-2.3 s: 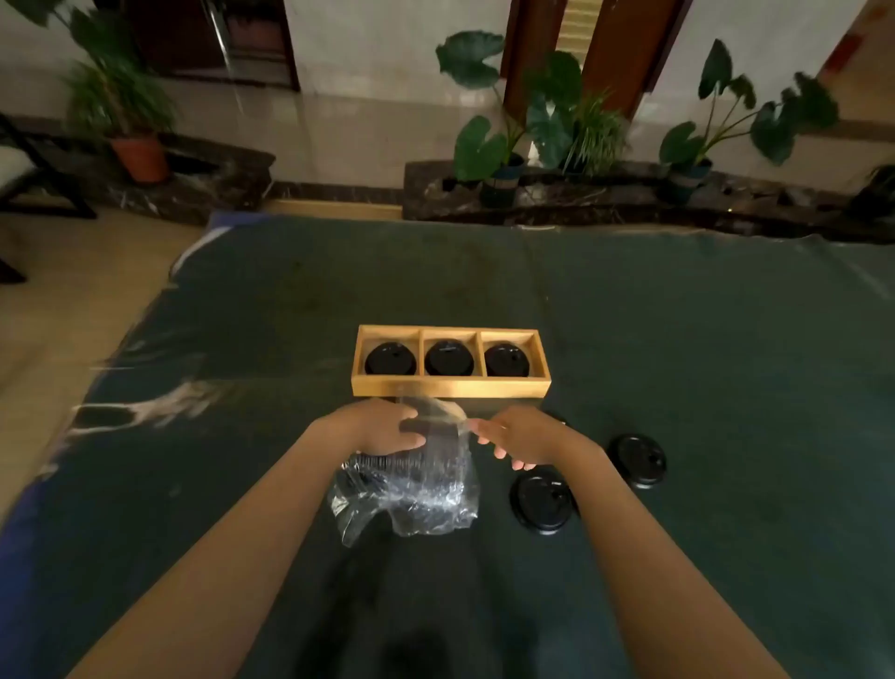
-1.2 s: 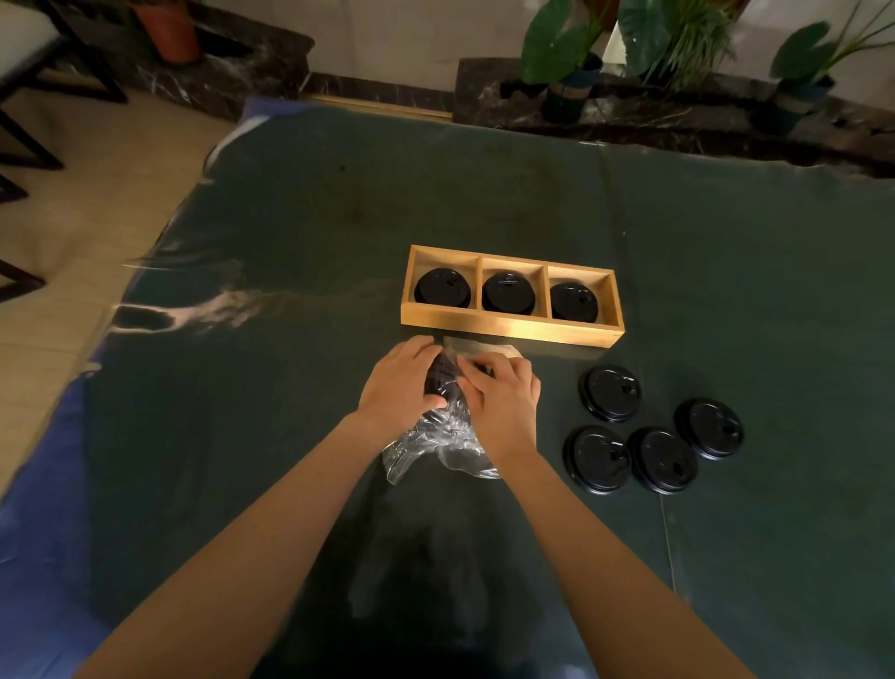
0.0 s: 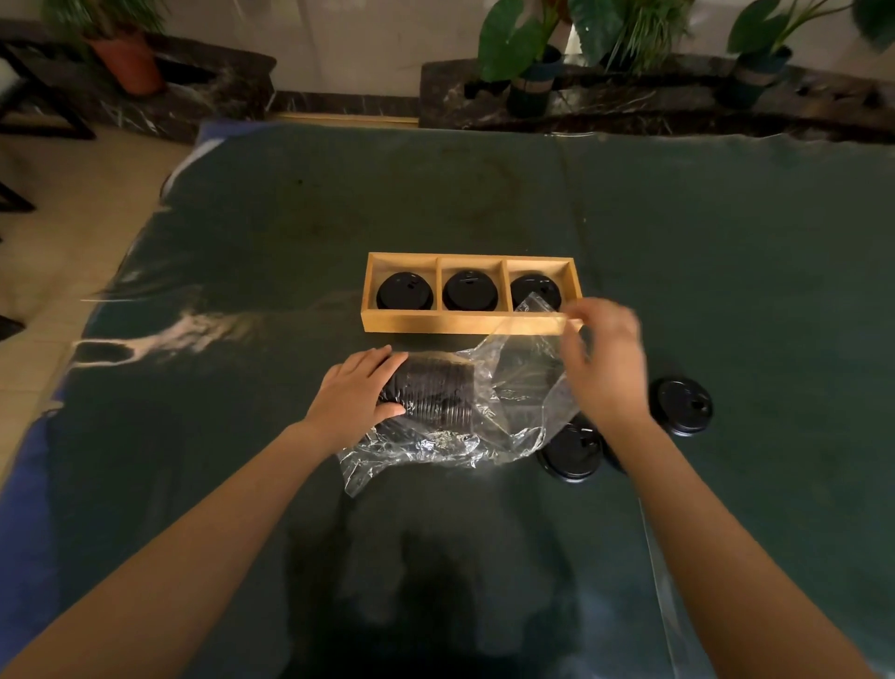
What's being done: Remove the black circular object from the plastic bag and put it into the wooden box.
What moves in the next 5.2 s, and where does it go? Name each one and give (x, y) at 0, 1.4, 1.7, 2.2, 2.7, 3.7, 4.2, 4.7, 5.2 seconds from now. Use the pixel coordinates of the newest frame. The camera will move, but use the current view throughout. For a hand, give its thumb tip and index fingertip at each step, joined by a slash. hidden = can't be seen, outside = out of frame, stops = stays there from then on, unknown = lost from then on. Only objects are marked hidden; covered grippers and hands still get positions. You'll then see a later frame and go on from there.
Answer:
clear plastic bag: (468, 399) (477, 410) (478, 404) (481, 410) (480, 410) (476, 416) (477, 415) (474, 414) (496, 416)
stack of black cup lids: (453, 392) (453, 392) (463, 395) (464, 396) (476, 404) (504, 415) (517, 417) (530, 419) (568, 268)
left hand: (403, 404)/(401, 347) (418, 420)/(415, 346) (418, 416)/(424, 349) stops
right hand: (544, 335)/(546, 330) (495, 420)/(488, 366) (442, 436)/(448, 353) (449, 431)/(454, 360) (470, 432)/(457, 369) (508, 461)/(500, 387) unknown

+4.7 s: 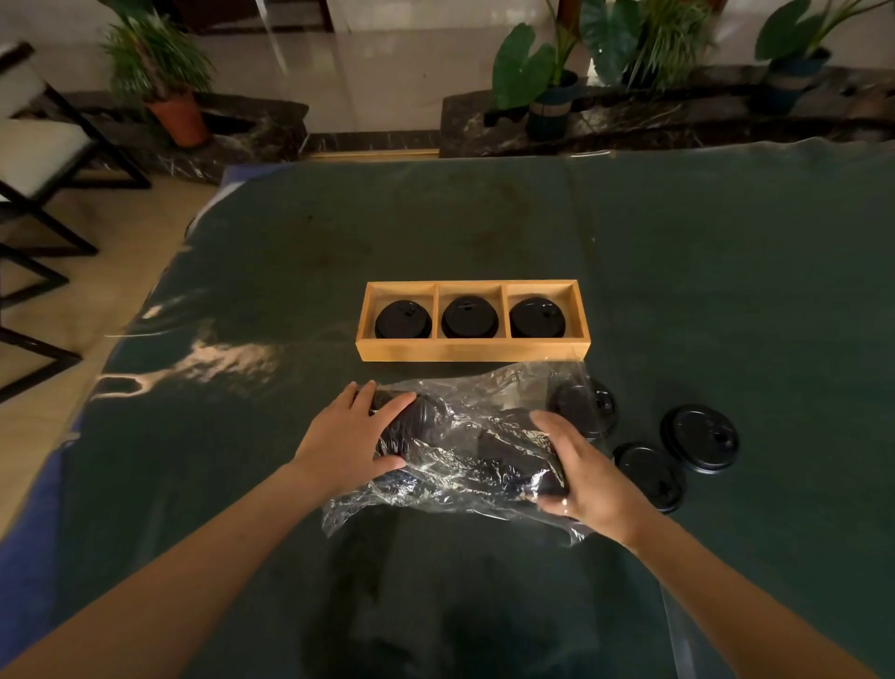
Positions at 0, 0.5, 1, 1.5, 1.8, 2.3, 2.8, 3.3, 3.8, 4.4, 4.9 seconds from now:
clear plastic bag: (464, 448) (487, 450) (468, 455) (470, 454) (476, 455) (472, 450) (467, 442) (466, 448) (470, 457) stops
stack of black cup lids: (522, 454) (550, 294) (391, 302) (393, 310) stops
stack of black cup lids: (406, 427) (404, 421) (406, 420) (403, 424) (402, 421) (398, 423) (402, 425) (407, 431) (418, 434) (457, 443) (448, 442)
left hand: (407, 456)/(410, 386) (409, 453)/(412, 383) (409, 450)/(414, 380) (408, 451)/(413, 380) (408, 454)/(411, 378) (411, 452)/(394, 364) (393, 446)/(380, 370) (389, 446)/(383, 372) (395, 444)/(392, 376) stops
right hand: (531, 506)/(529, 419) (536, 356)/(560, 256) (396, 336)/(409, 269) (401, 346)/(414, 279) (420, 307)/(431, 262) (511, 469)/(506, 425) (392, 471)/(391, 384) (399, 465)/(400, 391) (415, 477)/(412, 391) (463, 491)/(477, 408) (446, 487)/(450, 399)

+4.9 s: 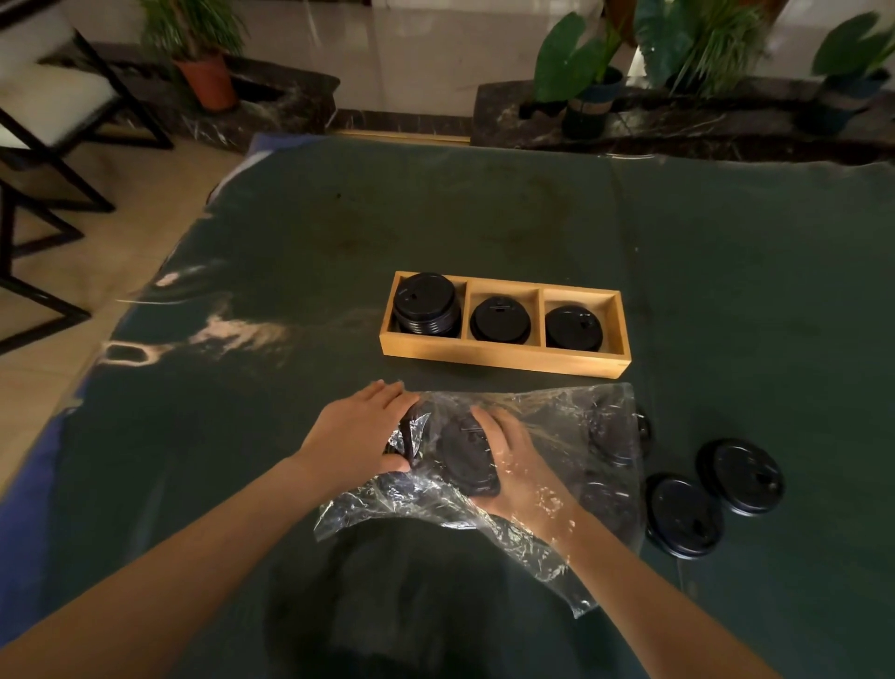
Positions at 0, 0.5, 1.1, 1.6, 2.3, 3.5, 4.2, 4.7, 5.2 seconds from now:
clear plastic bag: (496, 469) (488, 471) (506, 466) (500, 467) (492, 471) (499, 498) (485, 491) stops
stack of black cup lids: (470, 452) (544, 447) (513, 297) (496, 313) stops
stack of black cup lids: (401, 437) (408, 431) (404, 436) (408, 436) (408, 441) (407, 437) (492, 435) (477, 439) (638, 461)
left hand: (419, 454)/(421, 378) (423, 452)/(423, 375) (421, 452)/(422, 372) (421, 456)/(416, 375) (430, 473)/(416, 374) (436, 488)/(413, 370) (437, 444)/(438, 398) (441, 452)/(437, 410) (448, 458)/(440, 417)
right hand: (463, 500)/(476, 406) (530, 502)/(551, 393) (503, 329)/(530, 258) (485, 321)/(516, 276) (588, 518)/(565, 512) (372, 427)/(400, 385) (507, 439)/(506, 413) (468, 480)/(501, 401) (633, 518)/(660, 408)

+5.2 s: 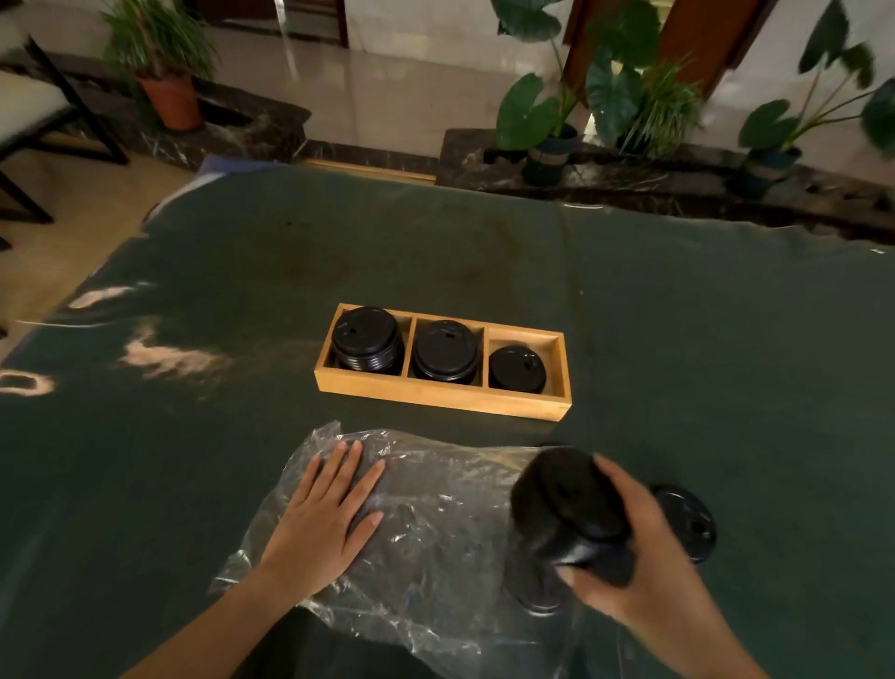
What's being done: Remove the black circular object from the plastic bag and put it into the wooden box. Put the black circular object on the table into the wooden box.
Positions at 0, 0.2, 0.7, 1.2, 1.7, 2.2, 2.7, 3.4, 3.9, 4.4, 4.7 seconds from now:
stack of black cup lids: (571, 512) (618, 416) (521, 355) (521, 361) stops
black cup lid: (557, 477) (557, 477) (557, 477) (557, 477) (557, 477) (557, 477) (562, 503) (569, 544) (545, 567) (572, 481) (504, 318)
black cup lid: (540, 577) (540, 577) (540, 577) (540, 577) (540, 577) (540, 577) (540, 577) (540, 577) (546, 579) (572, 490) (503, 326)
black cup lid: (619, 568) (619, 568) (619, 568) (619, 568) (619, 568) (619, 568) (619, 568) (619, 568) (619, 577) (649, 493) (580, 336)
black cup lid: (681, 522) (681, 522) (681, 522) (681, 522) (681, 522) (681, 522) (689, 536) (657, 563) (628, 575) (657, 489) (585, 328)
left hand: (377, 507)/(373, 460) (376, 507)/(372, 460) (375, 507)/(373, 458) (378, 506)/(372, 461) (387, 511)/(384, 455) (601, 423)/(602, 398) (594, 495)/(589, 442) (606, 571)/(567, 489) (563, 610)/(559, 515) (584, 511)/(575, 406) (518, 354)/(514, 261)
right hand: (561, 577)/(589, 457) (588, 466)/(629, 371) (507, 380)/(545, 328) (516, 383)/(550, 337) (515, 380)/(546, 331) (642, 448)/(663, 408) (674, 561)/(701, 491) (633, 592)/(664, 512) (603, 607)/(643, 526) (624, 511)/(666, 435) (561, 361)/(606, 289)

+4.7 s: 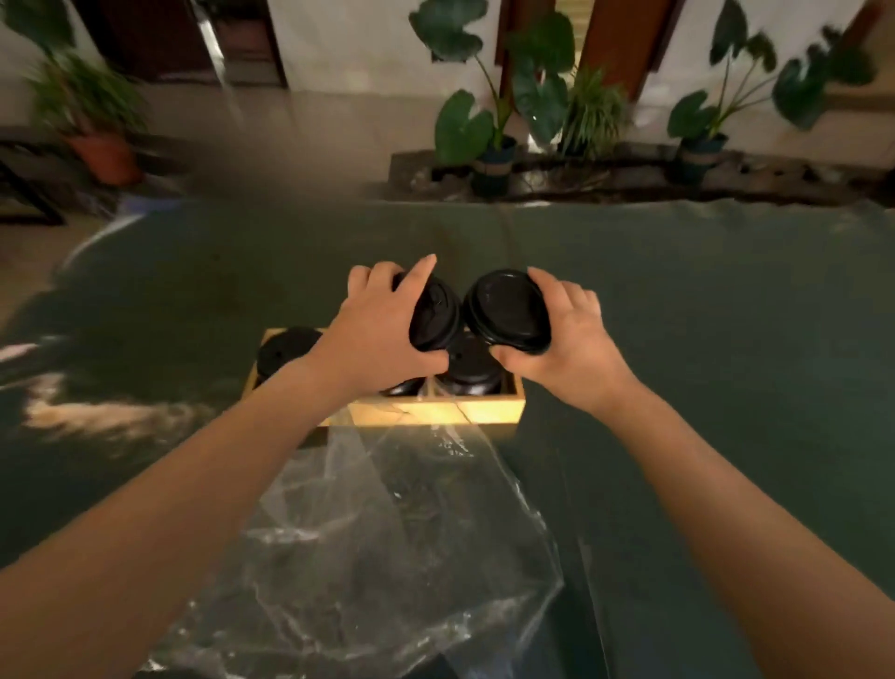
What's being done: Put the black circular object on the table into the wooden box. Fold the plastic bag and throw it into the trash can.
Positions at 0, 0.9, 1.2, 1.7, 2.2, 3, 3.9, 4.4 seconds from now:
clear plastic bag: (378, 560) (378, 560) (378, 560) (378, 560) (378, 560) (378, 560) (370, 587) (336, 533)
black cup lid: (424, 311) (388, 345) stops
black cup lid: (424, 319) (389, 352) (387, 355) (392, 355) (392, 355) (392, 355) (392, 355) hidden
black cup lid: (508, 318) (460, 351) (452, 354) (456, 358) (456, 358) (456, 358) (456, 358) hidden
black cup lid: (508, 308) (458, 343) stops
left hand: (446, 348)/(429, 249) (414, 374)/(398, 302) (419, 353)/(389, 303) (425, 357)/(403, 311) (423, 357)/(403, 310) (376, 271)/(357, 217) (243, 551)/(185, 524) (128, 452)/(13, 408)
right hand: (494, 349)/(531, 267) (453, 379)/(470, 318) (449, 359)/(469, 321) (451, 363)/(454, 330) (451, 363)/(456, 330) (460, 298)/(456, 276) (358, 474)/(364, 454) (354, 400)/(355, 410)

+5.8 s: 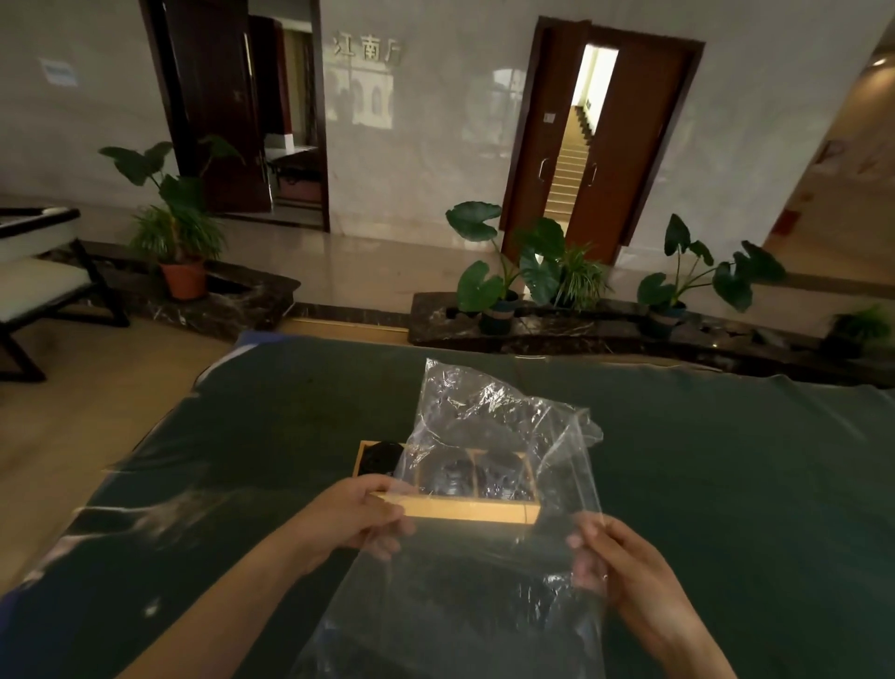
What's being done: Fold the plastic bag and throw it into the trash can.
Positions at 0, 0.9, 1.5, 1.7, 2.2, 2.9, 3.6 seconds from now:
clear plastic bag: (475, 532) (458, 581) (466, 568) (476, 536) (480, 536) (477, 519) (490, 554)
left hand: (402, 511)/(415, 489) (375, 470)/(393, 488) (404, 407)/(441, 404) (383, 453)/(446, 479) (441, 532)/(439, 486) (414, 532)/(436, 497) (428, 489)/(442, 509)
right hand: (584, 538)/(566, 527) (567, 526)/(563, 536) (498, 547)/(486, 553) (504, 529)/(491, 531) (508, 524)/(498, 519) (544, 548)/(530, 512) (538, 559)/(516, 539)

